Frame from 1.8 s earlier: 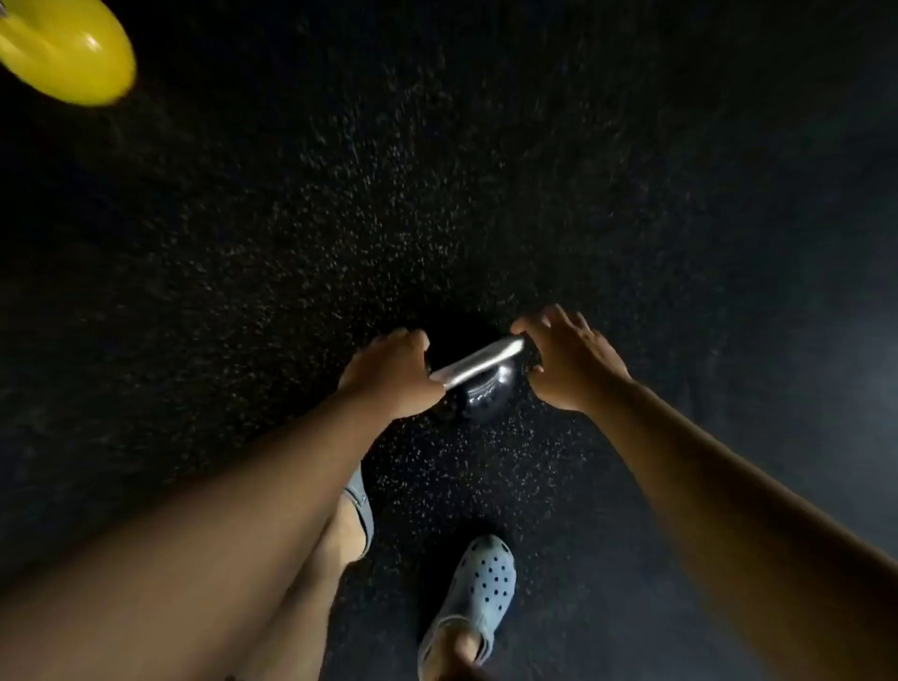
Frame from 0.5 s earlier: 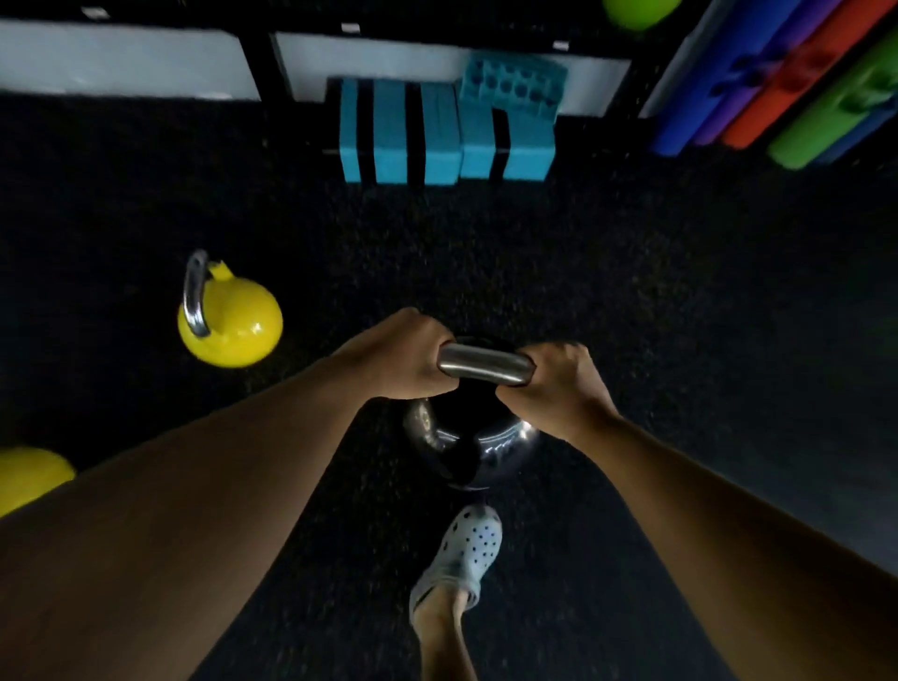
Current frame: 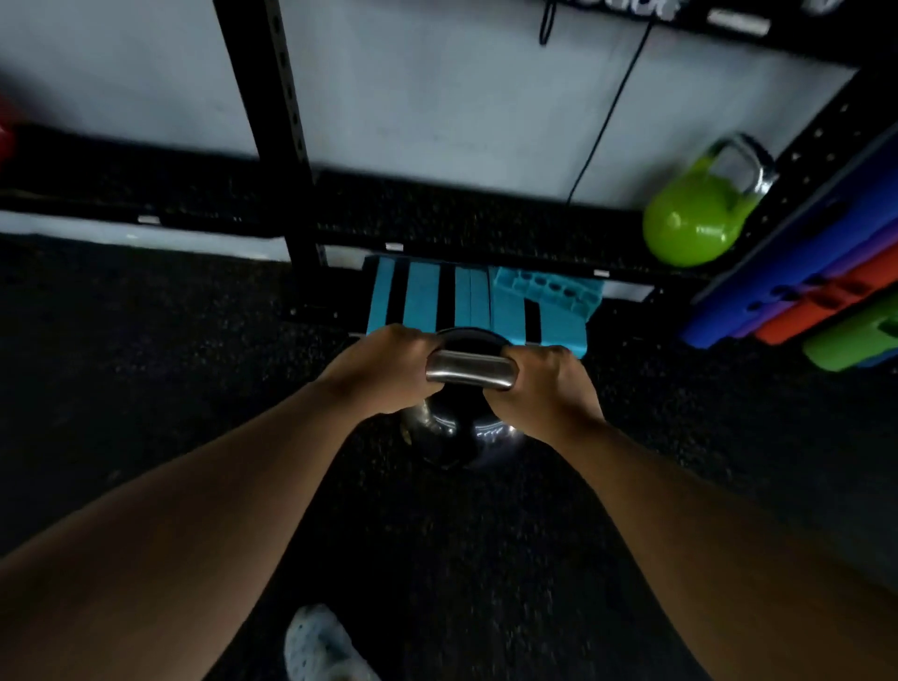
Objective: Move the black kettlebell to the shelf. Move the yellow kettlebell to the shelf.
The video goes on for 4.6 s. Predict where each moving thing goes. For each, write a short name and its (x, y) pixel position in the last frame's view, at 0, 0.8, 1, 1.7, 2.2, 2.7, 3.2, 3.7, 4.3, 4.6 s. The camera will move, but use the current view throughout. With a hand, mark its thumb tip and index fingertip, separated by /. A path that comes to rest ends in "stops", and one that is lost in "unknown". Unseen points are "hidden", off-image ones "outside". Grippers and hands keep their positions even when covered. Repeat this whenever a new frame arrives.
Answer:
black kettlebell: (464, 404) (414, 178) (413, 179) (415, 179) (420, 170) stops
yellow kettlebell: (211, 548) (211, 548) (211, 548) (211, 548) (211, 548) (211, 548) (206, 549) (207, 543) (132, 407) (87, 287)
left hand: (436, 374)/(437, 375) (398, 131)/(399, 120) (397, 132)/(397, 125) (402, 118)/(397, 107) (311, 180)/(308, 160) (110, 445)/(96, 426) (176, 582)/(160, 574) (165, 580)/(164, 579) (29, 395)/(28, 396) outside
right hand: (496, 383)/(495, 379) (431, 127)/(422, 108) (430, 133)/(426, 125) (438, 121)/(442, 115) (347, 146)/(340, 109) (211, 363)/(195, 348) (189, 510)/(177, 514) (192, 519)/(187, 511) (87, 359)/(88, 342) (34, 222)/(60, 219)

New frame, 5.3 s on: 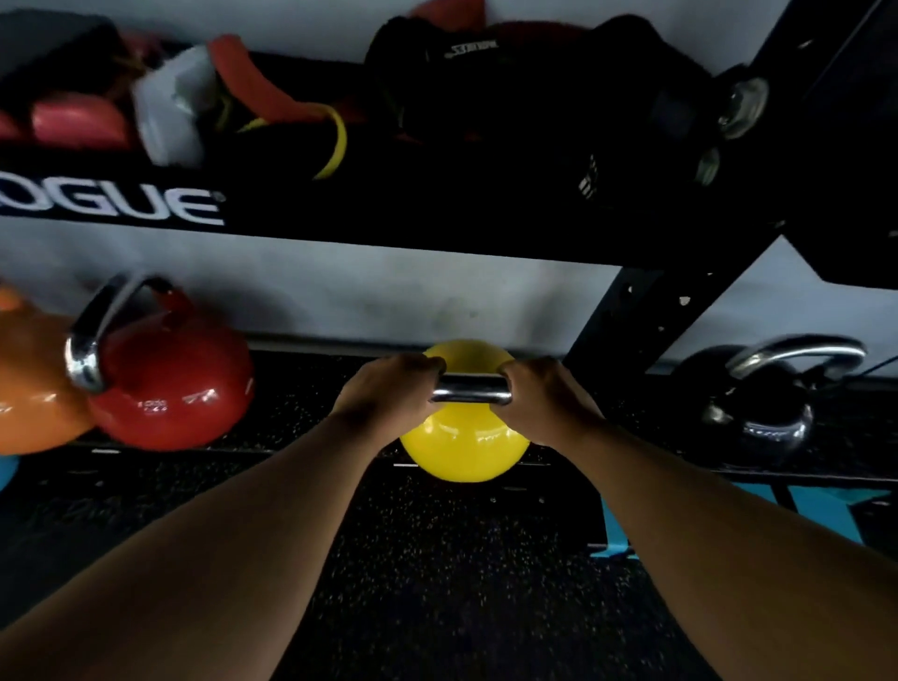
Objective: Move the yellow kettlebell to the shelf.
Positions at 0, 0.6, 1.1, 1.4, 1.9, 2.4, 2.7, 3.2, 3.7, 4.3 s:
yellow kettlebell: (466, 414) (478, 395) stops
yellow kettlebell: outside outside outside outside outside outside outside outside outside (239, 618)
left hand: (443, 396)/(431, 383) (461, 341)/(458, 330) (462, 342)/(457, 327) (387, 388)/(383, 334) outside unknown
right hand: (494, 402)/(501, 391) (514, 347)/(514, 332) (513, 349)/(512, 325) (459, 360)/(442, 312) outside outside outside outside outside outside/(197, 665)

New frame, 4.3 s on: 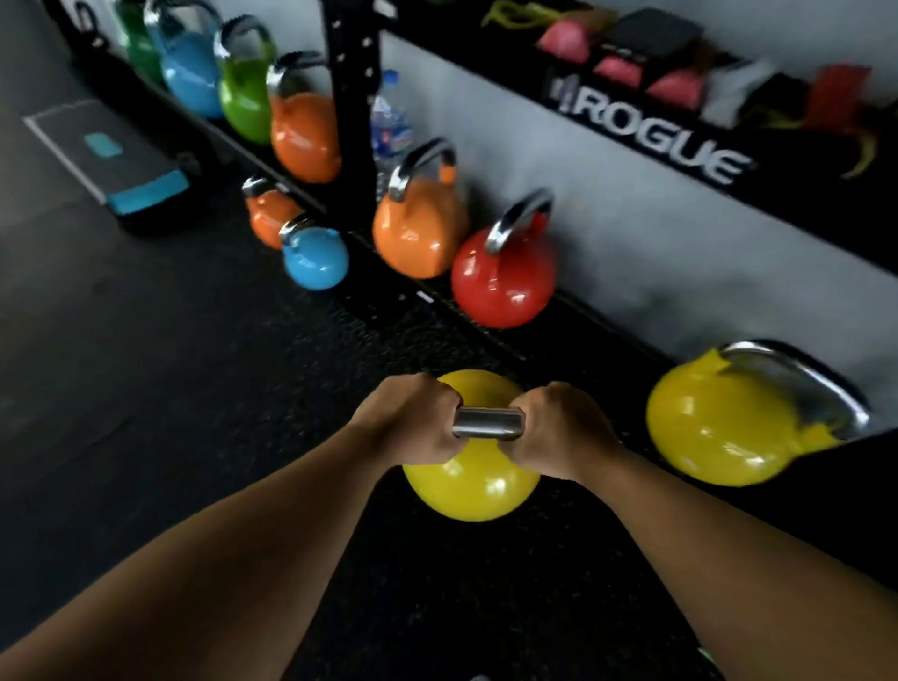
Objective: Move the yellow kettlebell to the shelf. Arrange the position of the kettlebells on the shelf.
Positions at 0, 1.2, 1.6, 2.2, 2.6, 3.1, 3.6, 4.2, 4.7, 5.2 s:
yellow kettlebell: (471, 445) (599, 339) (602, 341) (609, 337) (597, 329) stops
left hand: (455, 435)/(437, 430) (607, 283)/(608, 277) (624, 281)/(623, 267) (629, 303)/(671, 258) (770, 443)/(793, 421) outside outside outside outside outside
right hand: (502, 441)/(523, 434) (653, 299)/(652, 295) (658, 292)/(670, 282) (673, 310)/(695, 279) outside outside outside outside outside outside

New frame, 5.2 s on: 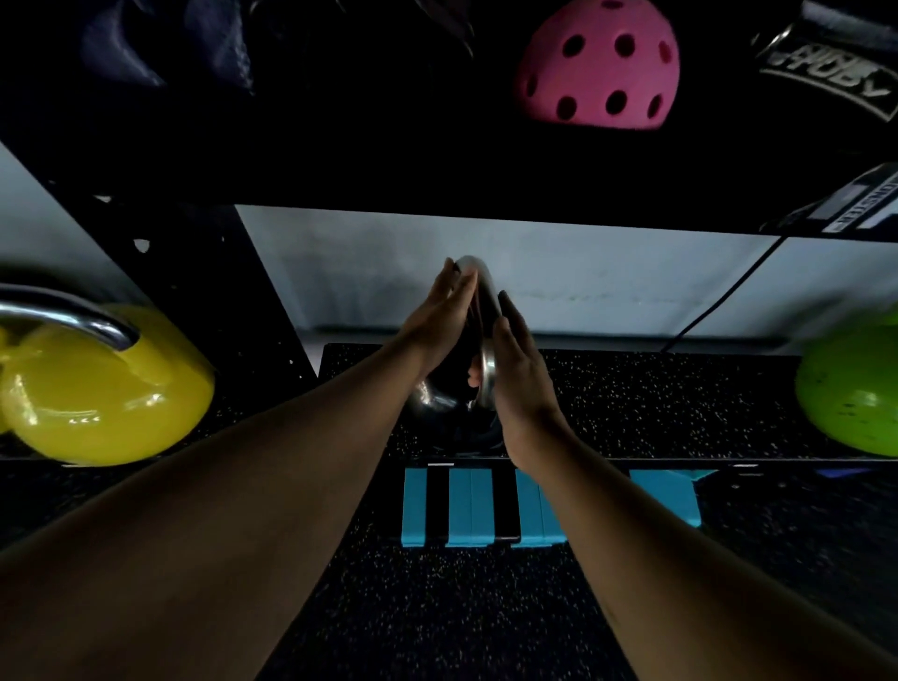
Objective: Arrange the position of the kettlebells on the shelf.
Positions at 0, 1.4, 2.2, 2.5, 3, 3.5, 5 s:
black kettlebell: (457, 382) (454, 384) (486, 371) stops
left hand: (470, 268)/(450, 255) (456, 271)/(453, 267) (171, 427)/(197, 399) outside outside outside (15, 260)/(72, 247)
right hand: (503, 316)/(499, 291) (485, 323)/(488, 294) (239, 375)/(238, 365) outside/(12, 329) outside/(71, 293) (2, 308)/(57, 327) outside/(32, 277)

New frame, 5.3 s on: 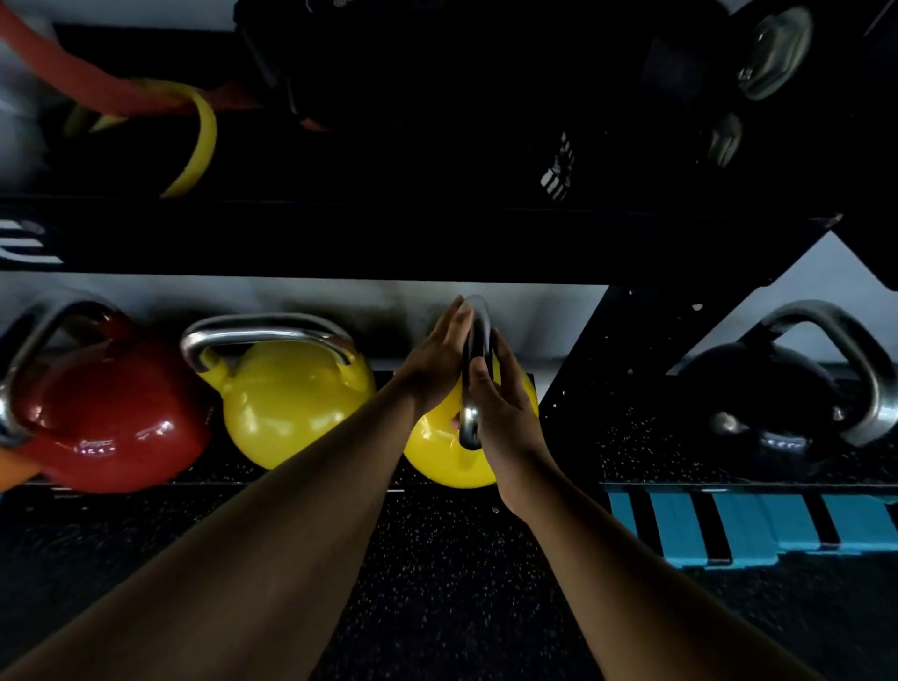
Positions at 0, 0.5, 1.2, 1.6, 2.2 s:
yellow kettlebell: (293, 395) (293, 395) (287, 405) (279, 407) (280, 407)
left hand: (465, 319)/(463, 299) (304, 333)/(280, 293) (218, 315)/(203, 304) (223, 305)/(232, 293) (257, 297)/(279, 288)
right hand: (474, 358)/(486, 326) (403, 318)/(417, 273) (247, 343)/(299, 340) (259, 345)/(251, 352) (240, 344)/(256, 317)

